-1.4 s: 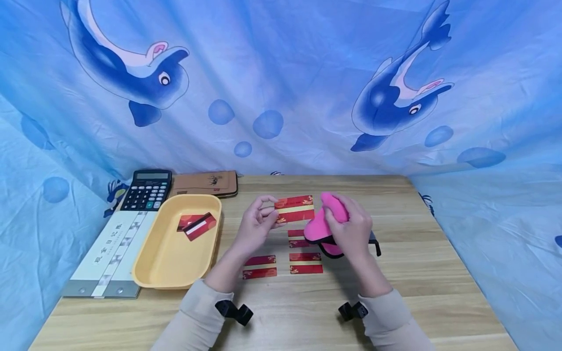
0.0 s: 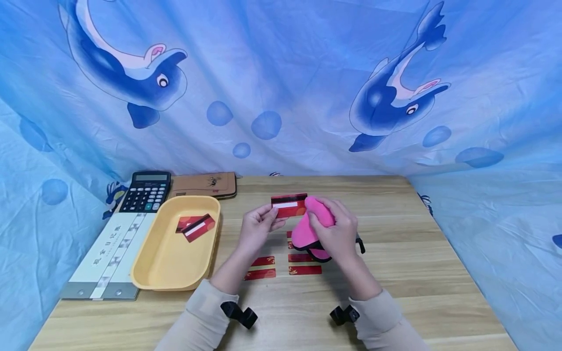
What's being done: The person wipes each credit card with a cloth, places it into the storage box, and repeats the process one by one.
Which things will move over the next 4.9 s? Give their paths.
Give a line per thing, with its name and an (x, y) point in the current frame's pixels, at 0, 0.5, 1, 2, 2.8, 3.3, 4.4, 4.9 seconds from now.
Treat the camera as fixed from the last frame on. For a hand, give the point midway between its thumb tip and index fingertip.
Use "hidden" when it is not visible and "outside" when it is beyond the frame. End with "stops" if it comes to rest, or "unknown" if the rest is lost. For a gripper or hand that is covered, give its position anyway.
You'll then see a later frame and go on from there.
pink cleaning cloth: (313, 224) (303, 222) (292, 225) (302, 219) (300, 219) (321, 219) (330, 223) (330, 223)
red credit card: (290, 205) (294, 209) (305, 203) (289, 208) (285, 207) (249, 196) (196, 208) (197, 219)
left hand: (274, 207) (283, 210) (282, 214) (275, 211) (268, 211) (230, 200) (171, 211) (173, 220)
right hand: (309, 205) (297, 205) (280, 211) (297, 202) (299, 201) (319, 198) (328, 204) (328, 204)

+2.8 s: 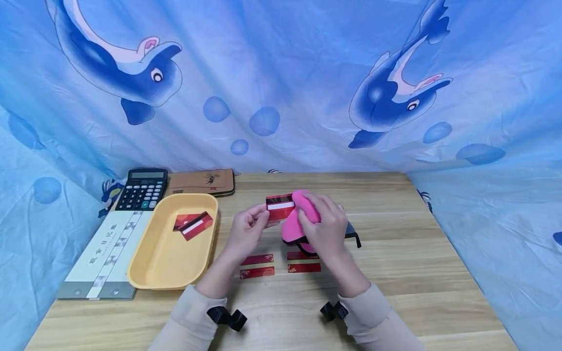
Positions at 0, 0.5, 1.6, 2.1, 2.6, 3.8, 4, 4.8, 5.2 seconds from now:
pink cleaning cloth: (299, 217) (320, 217) (329, 222) (329, 222) (331, 222) (340, 226) (340, 228) (342, 235) (342, 235)
red credit card: (284, 206) (247, 195) (193, 206) (194, 218) stops
left hand: (267, 209) (228, 199) (168, 209) (169, 219) (165, 214) (257, 215) (266, 221) (283, 229) (289, 233)
right hand: (298, 200) (318, 197) (327, 202) (327, 202) (329, 202) (342, 205) (342, 207) (344, 215) (343, 214)

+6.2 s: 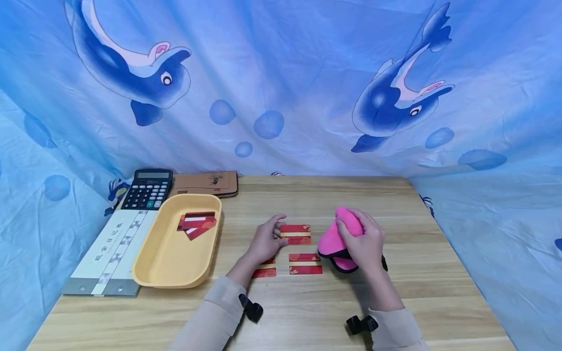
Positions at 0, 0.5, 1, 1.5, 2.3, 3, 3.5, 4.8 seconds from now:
pink cleaning cloth: (341, 237) (336, 235) (330, 232) (318, 219) (314, 217) (297, 223) (325, 218) (316, 222)
red credit card: (295, 234) (294, 222) (296, 206) (301, 202) (298, 204) (310, 198) (295, 202) (295, 203)
left hand: (282, 229) (279, 220) (279, 205) (284, 199) (283, 201) (285, 204) (275, 198) (280, 204)
right hand: (340, 216) (336, 215) (328, 211) (316, 198) (310, 198) (290, 205) (325, 198) (313, 201)

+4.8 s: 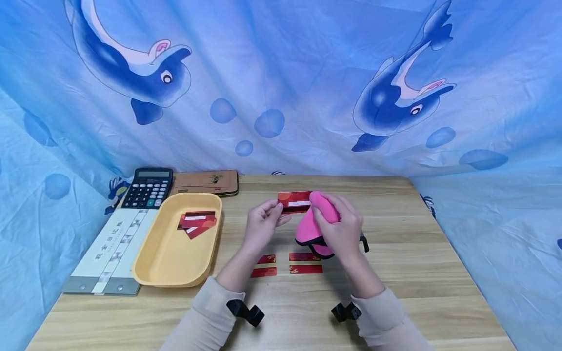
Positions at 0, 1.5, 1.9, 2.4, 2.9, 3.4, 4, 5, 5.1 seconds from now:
pink cleaning cloth: (316, 221) (298, 224) (311, 219) (322, 221) (331, 221) (337, 223) stops
red credit card: (296, 202) (310, 200) (295, 205) (288, 204) (260, 193) (229, 190) (200, 201) (201, 218) (201, 218)
left hand: (280, 204) (286, 209) (280, 207) (269, 204) (242, 194) (209, 190) (178, 201) (173, 202) (173, 197)
right hand: (314, 200) (289, 205) (308, 198) (319, 200) (330, 200) (339, 202) stops

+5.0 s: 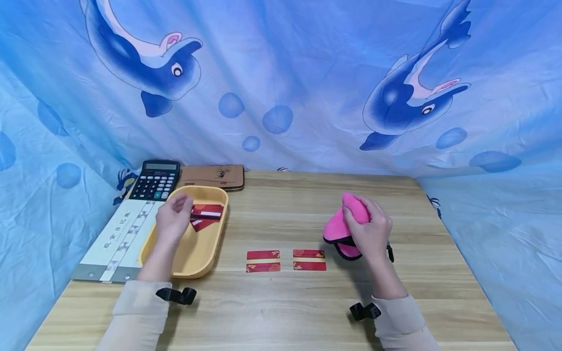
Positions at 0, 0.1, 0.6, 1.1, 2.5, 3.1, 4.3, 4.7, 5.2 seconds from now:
pink cleaning cloth: (345, 223) (345, 223) (348, 225) (356, 233) (366, 261) (347, 245) (298, 228) (313, 223) (306, 225)
red credit card: (263, 261) (263, 261) (263, 261) (263, 261) (264, 261) (277, 226) (315, 203) (300, 211) (315, 200)
left hand: (180, 196) (181, 190) (216, 207) (244, 236) (256, 260) (263, 228) (288, 210) (289, 207) (293, 205)
right hand: (348, 202) (348, 203) (351, 204) (361, 213) (368, 239) (344, 223) (290, 210) (310, 202) (298, 207)

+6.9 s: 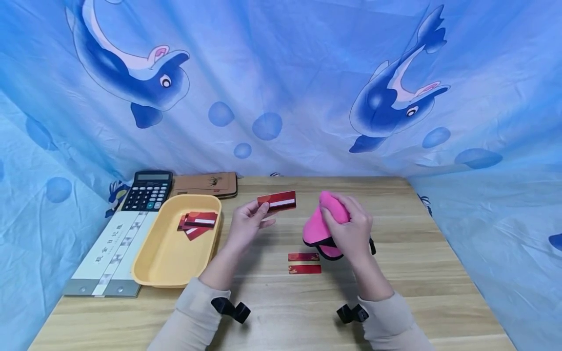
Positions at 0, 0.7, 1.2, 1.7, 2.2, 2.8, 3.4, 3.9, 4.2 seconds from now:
pink cleaning cloth: (325, 222) (298, 222) (294, 225) (305, 222) (293, 225) (317, 224) (334, 229) (340, 232) (341, 233)
red credit card: (277, 203) (291, 206) (294, 204) (291, 210) (293, 204) (276, 208) (239, 199) (207, 195) (195, 200)
left hand: (265, 202) (284, 208) (283, 208) (283, 209) (284, 208) (263, 207) (221, 197) (183, 197) (172, 202)
right hand: (322, 201) (290, 205) (290, 207) (300, 203) (289, 207) (315, 203) (335, 207) (341, 211) (344, 211)

